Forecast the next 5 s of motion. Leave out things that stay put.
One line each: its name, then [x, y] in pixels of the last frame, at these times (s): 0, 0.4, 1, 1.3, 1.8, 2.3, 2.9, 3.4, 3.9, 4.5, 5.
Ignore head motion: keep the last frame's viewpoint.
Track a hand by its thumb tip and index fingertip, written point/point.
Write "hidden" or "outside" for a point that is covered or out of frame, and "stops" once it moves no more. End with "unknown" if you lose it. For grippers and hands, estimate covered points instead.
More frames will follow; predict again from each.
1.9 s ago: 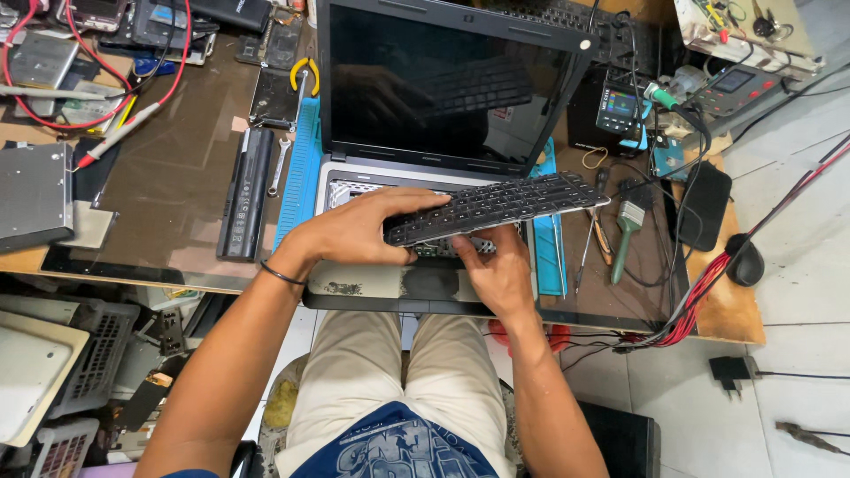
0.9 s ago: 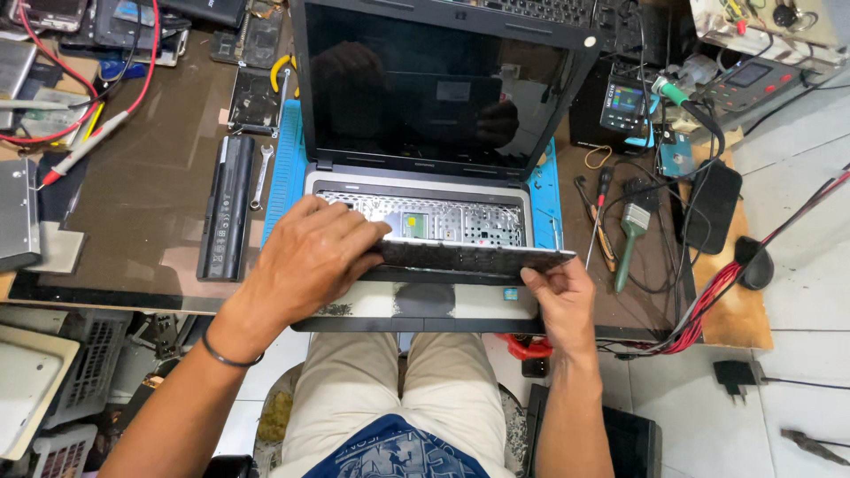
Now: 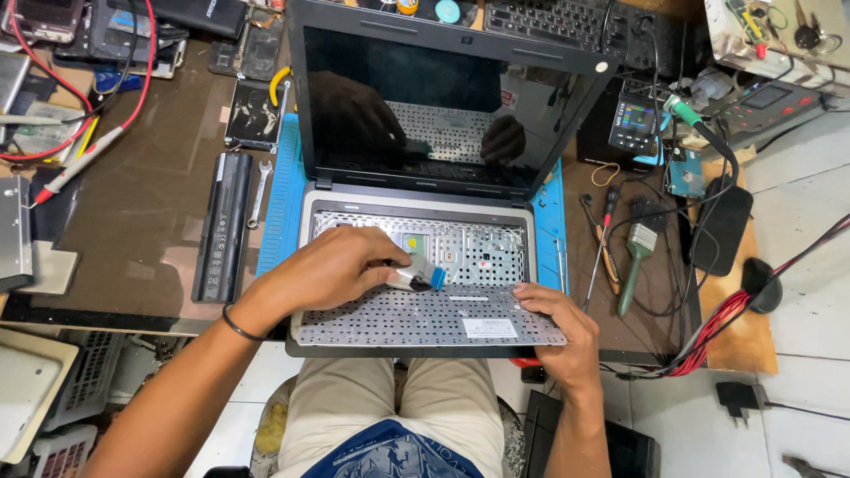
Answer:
left hand: [398, 271]/[406, 263] [389, 247]/[396, 232] [384, 256]/[395, 246] [383, 258]/[392, 249] [384, 256]/[394, 247] [387, 249]/[400, 240] [391, 242]/[402, 237] [394, 242]/[404, 238] [404, 243]/[408, 235] [412, 244]/[410, 233] [410, 247]/[408, 234]
right hand: [519, 317]/[522, 311] [524, 312]/[513, 304] [509, 359]/[492, 308] [458, 261]/[430, 256] [453, 248]/[428, 250] [462, 252]/[445, 249] [438, 378]/[427, 297] [444, 368]/[428, 298] [443, 366]/[429, 297] [441, 365]/[430, 298] [450, 313]/[434, 281]

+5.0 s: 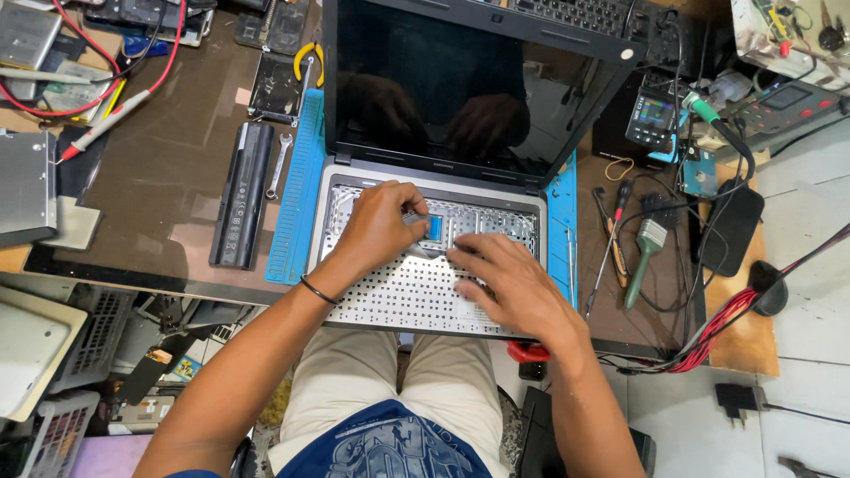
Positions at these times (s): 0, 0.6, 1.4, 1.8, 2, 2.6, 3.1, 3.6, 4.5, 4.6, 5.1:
black laptop keyboard with silver back: [433, 293] [430, 293] [429, 291] [428, 293] [426, 293] [433, 284] [447, 228] [444, 232] [438, 231] stops
left hand: [424, 225]/[422, 212] [425, 223]/[422, 214] [422, 224]/[417, 214] [421, 222]/[417, 214] [421, 223]/[416, 213] [372, 252]/[379, 223] [338, 226]/[340, 214] [342, 225]/[332, 189] [344, 230]/[328, 178] [343, 229]/[330, 179] [342, 243]/[334, 174]
right hand: [461, 291]/[446, 259] [471, 242]/[436, 236] [478, 251]/[443, 239] [460, 259]/[438, 235] [444, 326]/[441, 264] [516, 331]/[509, 297] [545, 238]/[575, 210] [541, 243]/[580, 209] [525, 242]/[556, 206] [522, 243]/[551, 208] [501, 250]/[547, 209]

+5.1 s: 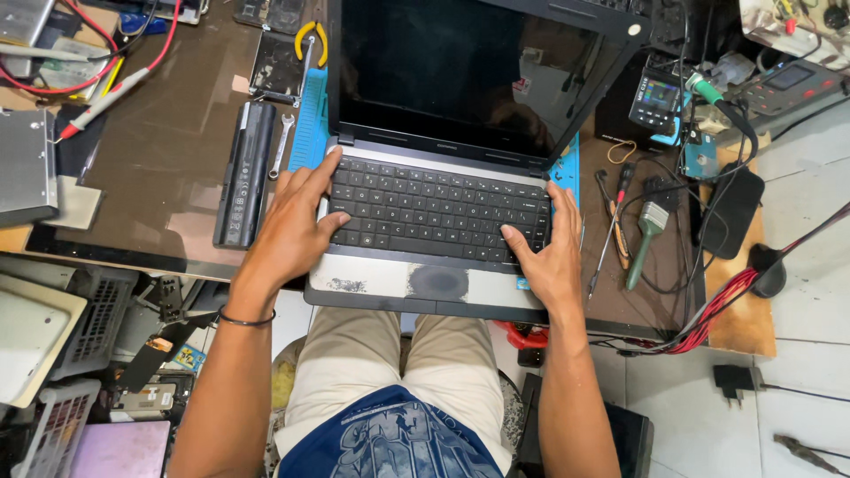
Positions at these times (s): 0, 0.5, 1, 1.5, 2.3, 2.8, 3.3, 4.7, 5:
left hand: [344, 223]/[336, 154] [345, 223]/[345, 162] [353, 230]/[384, 193] [411, 241]/[398, 192] [399, 235]/[376, 184] [409, 235]/[412, 191] [397, 233]/[409, 181] [393, 251]/[389, 208] [433, 242]/[443, 198]
right hand: [503, 230]/[549, 189] [501, 230]/[542, 191] [498, 231]/[511, 191] [436, 239]/[436, 196] [477, 240]/[501, 202] [421, 241]/[426, 197] [412, 235]/[409, 193] [422, 253]/[433, 208] [438, 253]/[443, 208]

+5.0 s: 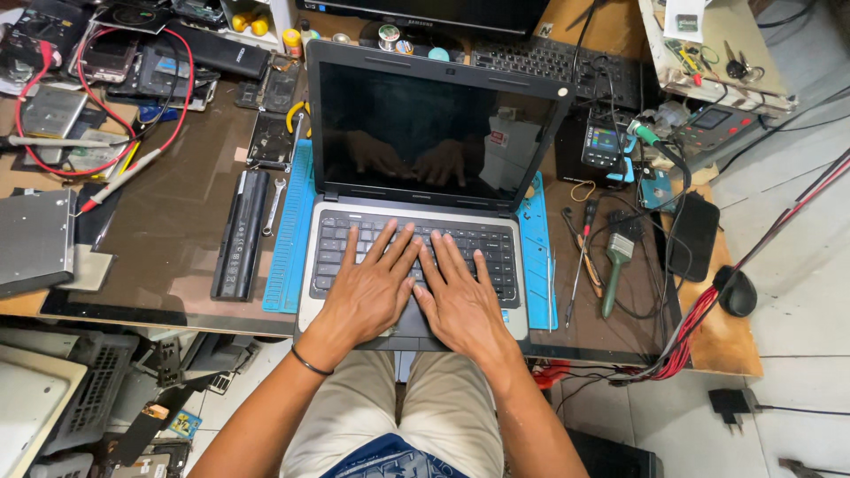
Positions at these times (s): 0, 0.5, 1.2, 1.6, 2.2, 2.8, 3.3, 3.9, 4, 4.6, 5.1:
gray laptop: [416, 228] [416, 228] [416, 228] [416, 228] [416, 228] [416, 228] [414, 243] [416, 272] [416, 273] [419, 268] [432, 218]
left hand: [412, 282]/[419, 242] [411, 280]/[416, 240] [440, 285]/[454, 246] [440, 284]/[454, 243] [411, 279]/[408, 242] [310, 97]/[275, 54] [247, 132]/[310, 152] [303, 319]/[318, 302] [311, 332]/[320, 304] [321, 344]/[316, 290] [315, 225]/[310, 179]
right hand: [417, 291]/[420, 250] [419, 289]/[419, 248] [446, 283]/[457, 245] [449, 280]/[457, 240] [467, 279]/[484, 245] [529, 142]/[546, 88] [556, 196]/[554, 170] [503, 350]/[500, 337] [499, 352]/[495, 339] [501, 347]/[506, 314] [520, 224]/[526, 208]

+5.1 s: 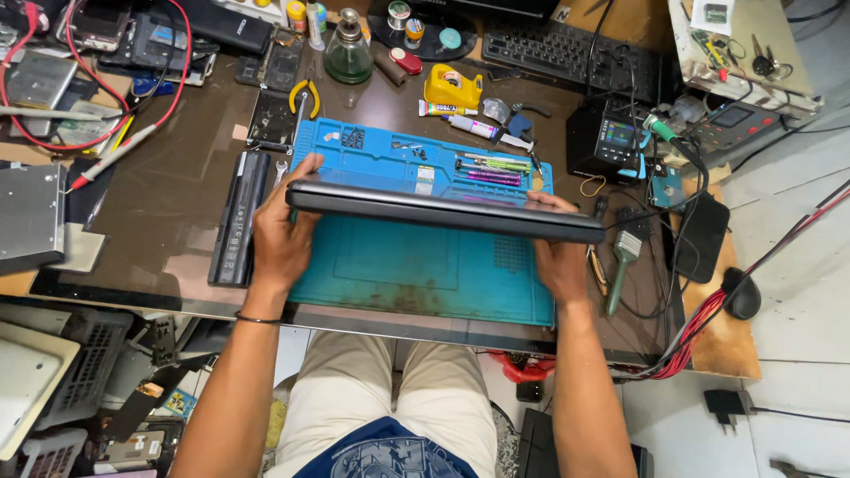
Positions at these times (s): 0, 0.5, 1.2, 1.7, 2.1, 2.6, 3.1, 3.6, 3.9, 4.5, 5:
gray laptop: [438, 208] [435, 193] [419, 250] [420, 259] [420, 260] [423, 267] [415, 263] [411, 274] [412, 273] [411, 260] [414, 267]
hard drive in metal caddy: [274, 119] [274, 119] [274, 119] [274, 119] [274, 119] [275, 116] [236, 126] [208, 133] [208, 145] [240, 146] [368, 176]
left hand: [321, 214]/[316, 164] [297, 198]/[293, 227] [337, 240]/[301, 267] [333, 242]/[313, 268] [288, 148]/[258, 142] [297, 144]/[252, 111] [243, 134]/[191, 99] [209, 152]/[161, 124] [206, 161]/[161, 138] [242, 168]/[197, 130] [357, 201]/[351, 148]
right hand: [530, 219]/[538, 203] [567, 215]/[579, 191] [508, 246]/[526, 247] [500, 251]/[521, 263] [502, 251]/[520, 259] stops

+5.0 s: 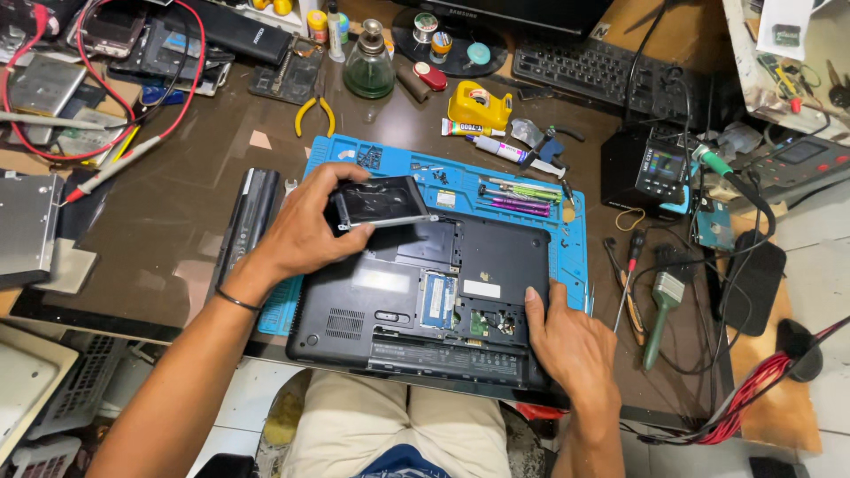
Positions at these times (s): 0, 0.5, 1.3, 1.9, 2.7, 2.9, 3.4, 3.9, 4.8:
hard drive in metal caddy: [381, 203] [423, 212] [435, 216] [439, 217] [425, 232] [421, 233] [416, 231] [411, 233] [407, 235]
long black laptop battery: [244, 232] [244, 232] [242, 231] [194, 203] stops
small silver wrench: [288, 190] [288, 190] [288, 190] [249, 176] [240, 173] stops
left hand: [368, 230]/[364, 172] [404, 240]/[412, 169] [277, 238]/[233, 185] [223, 193]/[197, 157] [335, 182]/[337, 172] [380, 224]/[381, 201] [381, 211]/[386, 197] [369, 216]/[377, 202] [369, 218]/[374, 210]
right hand: [531, 293]/[550, 293] [440, 256]/[434, 182] [442, 247]/[447, 190] [445, 248]/[449, 193] [436, 261]/[434, 218] [433, 262]/[428, 218] [428, 260]/[426, 218] [419, 261]/[415, 231] [423, 247]/[415, 236]

